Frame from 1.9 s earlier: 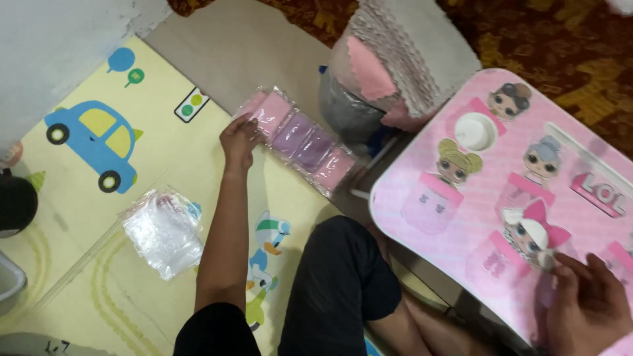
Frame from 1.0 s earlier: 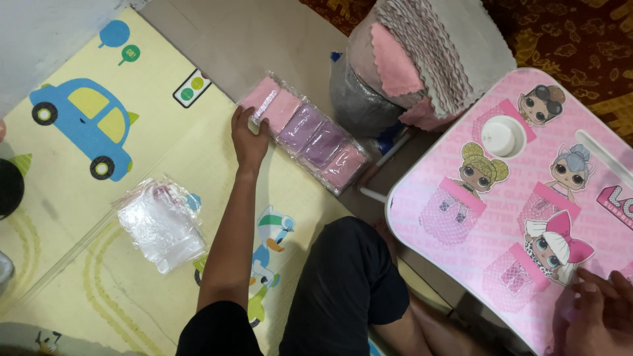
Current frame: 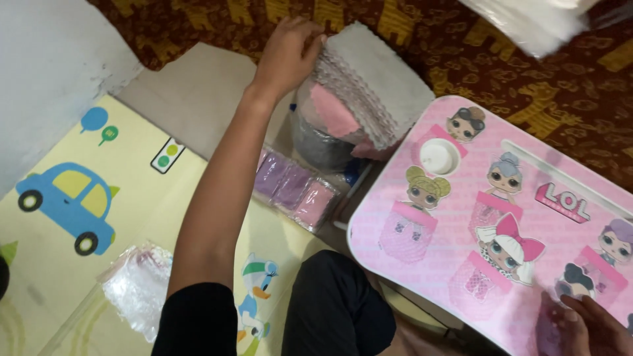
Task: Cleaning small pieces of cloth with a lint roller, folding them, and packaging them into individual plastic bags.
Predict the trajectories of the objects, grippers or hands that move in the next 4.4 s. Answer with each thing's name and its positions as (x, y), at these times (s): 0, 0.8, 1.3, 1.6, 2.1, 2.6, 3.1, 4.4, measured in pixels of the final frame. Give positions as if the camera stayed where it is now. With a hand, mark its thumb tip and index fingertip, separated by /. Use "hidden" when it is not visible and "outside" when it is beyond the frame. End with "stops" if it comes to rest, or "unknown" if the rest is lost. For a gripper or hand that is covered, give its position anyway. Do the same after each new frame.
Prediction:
grey and pink scalloped cloth: (381, 74) (392, 72) (524, 149) (510, 278) (595, 274) (536, 266) (535, 285) (535, 281)
left hand: (323, 36)/(326, 32) (359, 20)/(367, 17) (507, 176)/(512, 154) (619, 302)/(630, 257) (576, 278)/(583, 265) (486, 318)/(490, 281) (475, 321)/(485, 301) (487, 318)/(490, 308)
right hand: (574, 309)/(577, 298) (574, 314)/(586, 301) (532, 310)/(559, 287) (505, 309)/(539, 295) outside (568, 344)/(575, 323) (630, 314)/(632, 296) outside

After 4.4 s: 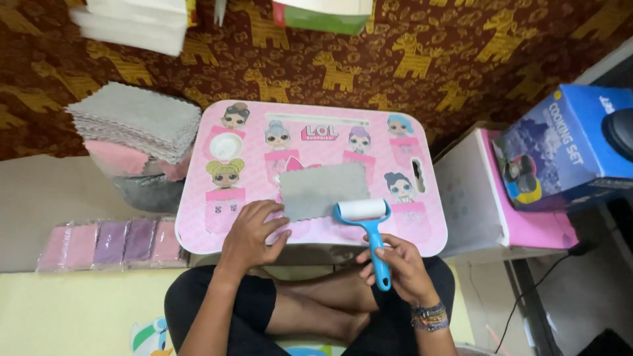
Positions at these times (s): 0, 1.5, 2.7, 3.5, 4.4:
blue lint roller: (369, 226) (348, 218) (324, 217) (324, 217) (287, 186)
left hand: (289, 229)/(288, 222) (278, 214)/(275, 207) (270, 209)/(268, 201) (259, 202)/(255, 192) (246, 200)/(241, 187)
right hand: (377, 250)/(363, 241) (355, 241)/(345, 237) (332, 241)/(324, 238) (331, 243)/(323, 234) (292, 204)/(285, 205)

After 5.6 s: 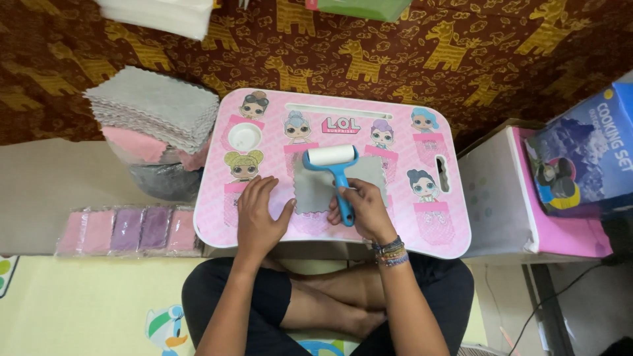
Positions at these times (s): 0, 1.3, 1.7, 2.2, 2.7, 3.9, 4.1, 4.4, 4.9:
blue lint roller: (336, 170) (361, 180) (387, 226) (380, 168) (394, 219) (372, 220) (356, 223) (338, 180) (344, 207)
right hand: (338, 188)/(331, 184) (365, 203)/(358, 200) (395, 254)/(386, 251) (383, 184)/(375, 182) (400, 246)/(391, 235) (377, 246)/(367, 241) (362, 250)/(353, 243) (331, 201)/(328, 195) (337, 237)/(332, 225)

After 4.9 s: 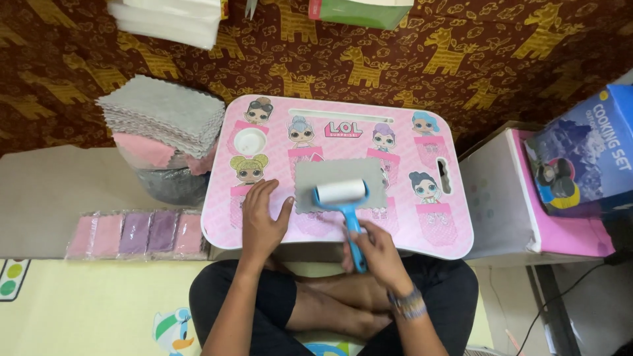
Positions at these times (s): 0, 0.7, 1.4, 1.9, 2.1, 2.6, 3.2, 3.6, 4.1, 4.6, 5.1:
grey and pink scalloped cloth: (340, 185) (340, 185) (340, 185) (340, 185) (340, 185) (340, 185) (339, 184) (360, 201) (358, 210) (360, 187) (362, 186)
blue lint roller: (347, 208) (310, 178) (338, 239) (477, 112) (459, 26) (367, 6) (364, 13) stops
left hand: (291, 199)/(278, 183) (278, 193)/(269, 180) (288, 200)/(279, 185) (289, 201)/(281, 185) (290, 200)/(281, 184) (290, 201)/(280, 185) (297, 201)/(283, 184) (333, 248)/(329, 205) (326, 246)/(333, 215) (338, 197)/(334, 191) (338, 193)/(336, 185)
right hand: (341, 237)/(336, 226) (304, 199)/(300, 193) (349, 265)/(340, 258) (461, 137)/(461, 123) (438, 75)/(431, 56) (365, 31)/(356, 42) (356, 163)/(350, 154) (388, 221)/(387, 207) (378, 251)/(375, 218) (378, 199)/(385, 193) (378, 202)/(387, 185)

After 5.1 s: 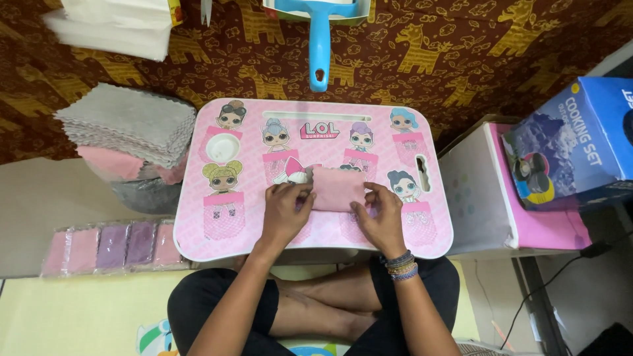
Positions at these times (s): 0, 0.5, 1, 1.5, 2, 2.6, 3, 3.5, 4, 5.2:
grey and pink scalloped cloth: (338, 189) (335, 188) (335, 188) (331, 187) (331, 186) (331, 190) (326, 193) (323, 194) (317, 200) (317, 200)
blue lint roller: (319, 15) (319, 15) (319, 15) (319, 15) (319, 15) (319, 15) (319, 15) (319, 15) (319, 15) (339, 221)
left hand: (314, 197)/(312, 190) (313, 198)/(311, 191) (312, 197)/(312, 190) (311, 197)/(311, 190) (311, 195)/(307, 188) (318, 199)/(317, 181) (310, 213)/(307, 200) (310, 216)/(305, 202) (308, 216)/(304, 209) (292, 207)/(292, 199)
right hand: (355, 205)/(364, 187) (351, 201)/(360, 188) (354, 201)/(355, 188) (341, 197)/(326, 179) (329, 199)/(335, 178) (350, 192)/(349, 185) (338, 211)/(342, 188) (336, 217)/(347, 170) (348, 55)/(312, 71) (335, 260)/(331, 245)

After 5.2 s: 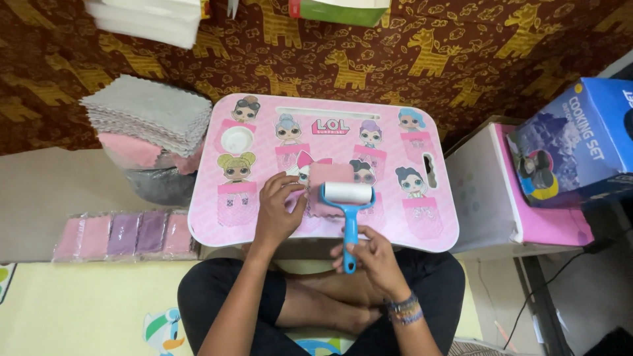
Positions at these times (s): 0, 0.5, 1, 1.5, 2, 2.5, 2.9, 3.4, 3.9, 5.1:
blue lint roller: (350, 210) (352, 218) (347, 183) (342, 222) (335, 185) (338, 231) (350, 201) (350, 215) (335, 224) (354, 221)
left hand: (305, 195)/(305, 188) (305, 194)/(303, 186) (303, 193)/(301, 184) (296, 187)/(295, 178) (292, 185)/(291, 178) stops
right hand: (346, 245)/(342, 233) (352, 250)/(348, 243) (342, 214)/(340, 203) (342, 259)/(335, 243) (325, 217)/(323, 206) (339, 270)/(334, 259) (346, 232)/(344, 225) (345, 252)/(345, 249) (331, 259)/(330, 253) (353, 256)/(350, 252)

